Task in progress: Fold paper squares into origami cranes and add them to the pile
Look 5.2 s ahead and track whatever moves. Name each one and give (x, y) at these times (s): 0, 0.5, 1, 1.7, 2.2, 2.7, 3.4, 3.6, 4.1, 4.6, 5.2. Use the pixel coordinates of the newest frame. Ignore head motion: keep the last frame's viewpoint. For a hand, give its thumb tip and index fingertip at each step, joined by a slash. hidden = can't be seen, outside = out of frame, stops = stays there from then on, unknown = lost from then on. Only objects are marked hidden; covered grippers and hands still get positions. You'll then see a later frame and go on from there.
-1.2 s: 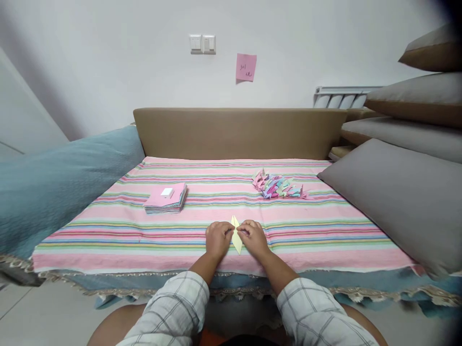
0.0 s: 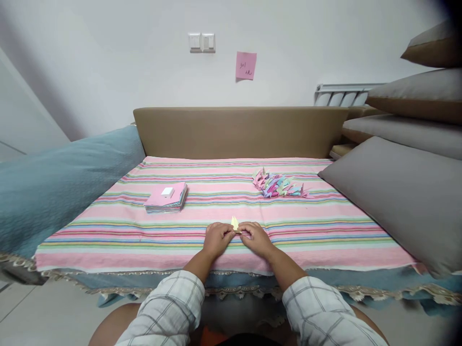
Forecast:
yellow origami paper crane: (235, 226) (235, 226) (235, 225) (235, 225) (235, 224) (235, 224) (236, 226) (235, 226) (236, 225) (237, 210) (232, 211)
left hand: (235, 232)/(236, 233) (234, 231)/(235, 232) (233, 230)/(232, 234) (233, 229)/(232, 233) (233, 229)/(231, 233) (233, 229)/(233, 226) (231, 229)/(233, 226) (231, 229)/(232, 225) (231, 229)/(232, 223) (237, 218)/(232, 208) (235, 216)/(231, 216)
right hand: (242, 237)/(237, 231) (240, 230)/(237, 230) (240, 227)/(238, 231) (241, 228)/(241, 231) (242, 228)/(242, 231) (241, 228)/(238, 226) (241, 227)/(238, 226) (240, 228)/(238, 227) (241, 228)/(238, 222) (239, 213)/(237, 210) (237, 217)/(238, 215)

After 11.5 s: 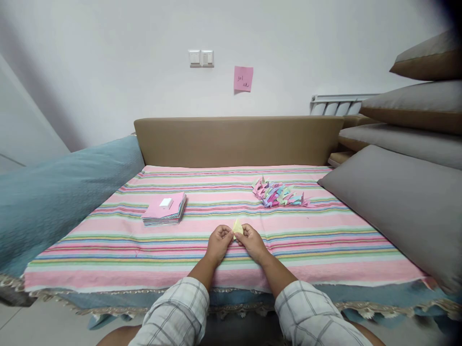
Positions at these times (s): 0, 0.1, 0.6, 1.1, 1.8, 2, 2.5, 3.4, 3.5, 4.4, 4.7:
yellow origami paper crane: (238, 229) (238, 229) (234, 233) (233, 233) (232, 234) (231, 233) (233, 234) (233, 237) (233, 237) (236, 239) (237, 239)
left hand: (234, 232)/(231, 232) (234, 232)/(230, 226) (234, 231)/(230, 238) (235, 234)/(232, 237) (234, 232)/(232, 236) (235, 233)/(233, 236) (234, 233)/(232, 237) (234, 234)/(232, 239) (234, 234)/(232, 239) (239, 238)/(236, 242) (239, 239)/(235, 244)

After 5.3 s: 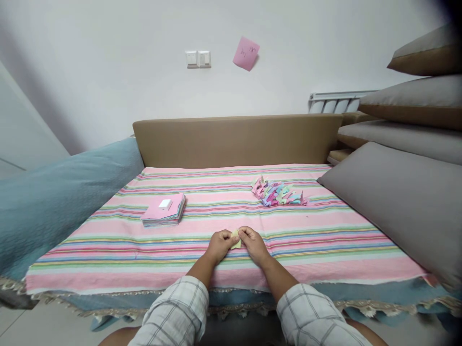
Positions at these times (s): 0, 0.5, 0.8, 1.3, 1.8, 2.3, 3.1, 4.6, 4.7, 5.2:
left hand: (239, 239)/(236, 242) (238, 236)/(236, 237) (232, 231)/(231, 233) (232, 233)/(231, 237) (231, 232)/(231, 237) (232, 233)/(232, 235) (236, 239)/(235, 241) stops
right hand: (239, 231)/(238, 235) (238, 231)/(238, 233) (229, 237)/(232, 242) (230, 239)/(233, 247) (225, 245)/(231, 249) (235, 231)/(233, 232) (237, 235)/(234, 230) (238, 236)/(239, 235) stops

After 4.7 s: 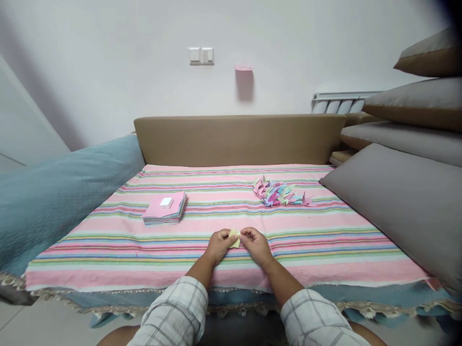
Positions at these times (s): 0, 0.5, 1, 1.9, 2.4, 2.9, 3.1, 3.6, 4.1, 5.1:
yellow origami paper crane: (235, 237) (233, 238) (230, 233) (238, 227) (238, 227) (242, 235) (240, 231) (240, 230) (240, 231) (236, 233)
left hand: (239, 237)/(238, 238) (238, 237)/(237, 238) (234, 233)/(233, 231) (238, 238)/(235, 228) (237, 236)/(234, 231) (242, 242)/(238, 236) (239, 239)/(234, 233) (238, 235)/(231, 235) (238, 235)/(231, 232) (237, 233)/(235, 236)
right hand: (240, 236)/(241, 233) (239, 237)/(240, 232) (232, 241)/(234, 245) (237, 233)/(237, 239) (236, 234)/(237, 238) (246, 226)/(244, 232) (250, 224)/(243, 230) (244, 229)/(242, 230) (240, 233)/(239, 232) (239, 236)/(236, 235)

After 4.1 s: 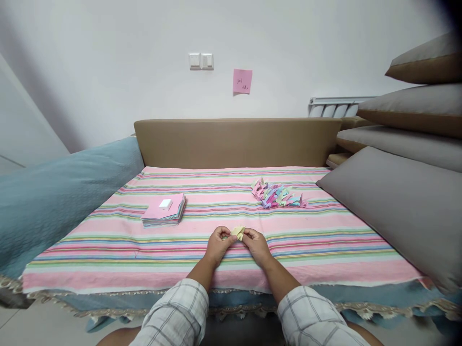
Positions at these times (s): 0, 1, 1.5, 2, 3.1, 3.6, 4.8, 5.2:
left hand: (236, 236)/(230, 233) (236, 234)/(233, 238) (233, 232)/(233, 233) (232, 232)/(233, 233) (231, 223)/(233, 231) (232, 224)/(232, 234) (231, 221)/(237, 230) (227, 221)/(234, 231)
right hand: (238, 234)/(237, 233) (237, 237)/(235, 236) (238, 229)/(240, 232) (239, 226)/(238, 234) stops

